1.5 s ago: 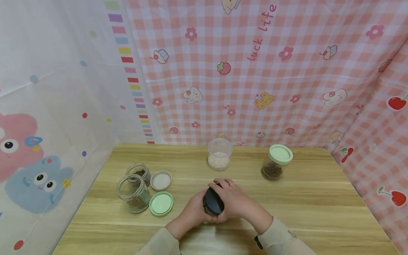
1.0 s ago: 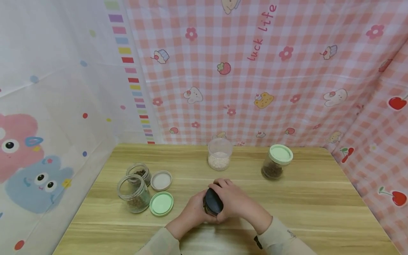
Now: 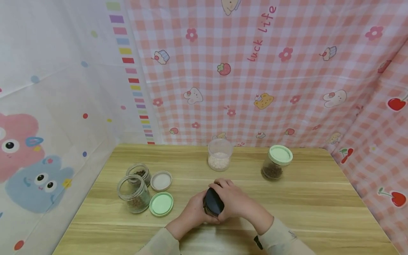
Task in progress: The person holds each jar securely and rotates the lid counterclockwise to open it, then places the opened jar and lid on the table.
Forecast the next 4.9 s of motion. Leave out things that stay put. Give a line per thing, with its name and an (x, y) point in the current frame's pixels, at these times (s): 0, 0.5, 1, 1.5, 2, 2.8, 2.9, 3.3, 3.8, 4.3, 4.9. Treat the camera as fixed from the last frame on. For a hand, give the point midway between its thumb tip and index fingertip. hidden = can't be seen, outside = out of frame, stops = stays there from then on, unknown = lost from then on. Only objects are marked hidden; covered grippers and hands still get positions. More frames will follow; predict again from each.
wide clear jar of coffee beans: (215, 210) (216, 210) (215, 210) (215, 210) (215, 211) (216, 211) (216, 211) (215, 210) (217, 209) (220, 203) (220, 203)
black lid: (215, 201) (215, 201) (215, 201) (214, 199) (215, 199) (215, 202) (216, 201) (214, 199) (220, 193) (246, 187) (243, 198)
right hand: (211, 197) (211, 197) (211, 197) (211, 195) (211, 195) (212, 198) (211, 198) (211, 195) (217, 185) (239, 184) (239, 194)

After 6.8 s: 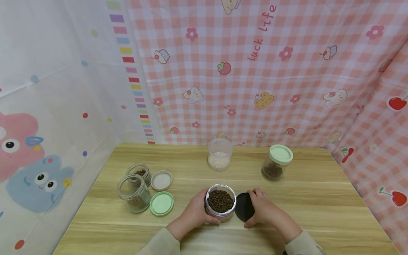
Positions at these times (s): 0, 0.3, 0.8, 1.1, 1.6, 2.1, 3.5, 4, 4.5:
wide clear jar of coffee beans: (221, 203) (221, 203) (221, 203) (225, 203) (238, 203) (259, 203) (294, 201) stops
black lid: (245, 207) (246, 207) (245, 207) (249, 207) (261, 208) (282, 208) (315, 208) (315, 208) (318, 210)
left hand: (215, 201) (214, 200) (216, 201) (220, 201) (232, 201) (251, 201) (284, 200) (283, 200) (274, 197)
right hand: (243, 205) (244, 203) (245, 204) (248, 205) (259, 205) (278, 205) (310, 204) (311, 204) (315, 194)

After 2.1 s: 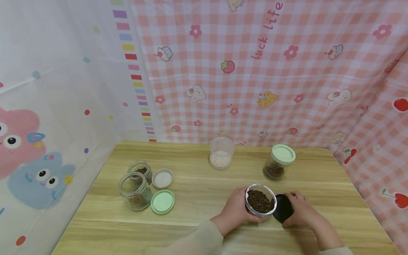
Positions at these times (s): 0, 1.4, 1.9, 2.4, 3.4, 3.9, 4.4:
wide clear jar of coffee beans: (260, 203) (296, 201) stops
black lid: (284, 208) (317, 209) (317, 208) (320, 210) stops
left hand: (253, 201) (285, 200) (285, 200) (276, 197) (211, 170) (204, 161) (208, 152)
right hand: (279, 205) (312, 205) (312, 204) (317, 194) (242, 175) (233, 159) (230, 153)

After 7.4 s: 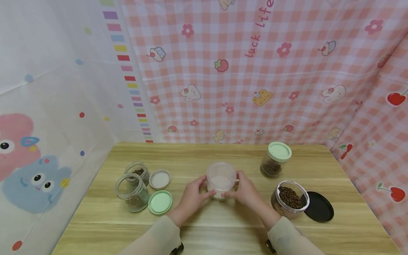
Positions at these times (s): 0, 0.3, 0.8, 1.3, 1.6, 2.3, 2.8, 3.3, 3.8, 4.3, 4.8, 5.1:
clear jar of white grains: (221, 185) (222, 192) (223, 202) (223, 203) (222, 203) (220, 207) stops
translucent plastic lid: (221, 176) (223, 183) (224, 194) (223, 196) (224, 195) (218, 194) (217, 193) (219, 199) (218, 197) (217, 194) (218, 200) (217, 194)
left hand: (211, 180) (211, 188) (212, 198) (213, 199) (213, 199) (219, 196) stops
right hand: (225, 181) (226, 189) (227, 198) (227, 198) (228, 195) (216, 189) (216, 189) (213, 194) (213, 194) (213, 186) (210, 198) (213, 188)

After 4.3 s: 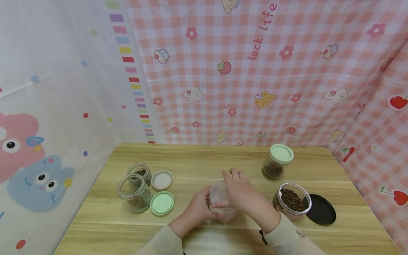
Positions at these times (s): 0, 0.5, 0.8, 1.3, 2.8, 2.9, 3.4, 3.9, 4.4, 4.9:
right hand: (215, 187) (212, 199) (215, 189) (211, 194) (212, 190) (215, 189) (211, 195) (213, 196) (212, 190) (209, 196)

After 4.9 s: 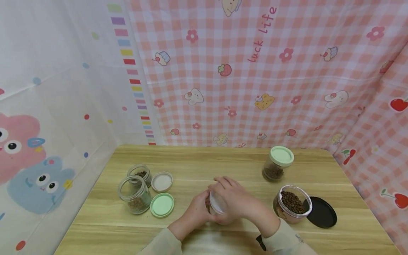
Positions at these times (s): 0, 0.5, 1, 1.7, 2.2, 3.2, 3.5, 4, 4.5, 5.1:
clear jar of white grains: (219, 212) (219, 213) (222, 215) (222, 215) (220, 213) (224, 204) stops
translucent plastic lid: (217, 202) (217, 201) (217, 197) (217, 196) (218, 197) (252, 193) (247, 198) (251, 206) (249, 212) (249, 213)
right hand: (209, 198) (211, 199) (212, 193) (213, 191) (213, 193) (247, 189) (244, 193) (249, 200) (250, 209) (248, 210)

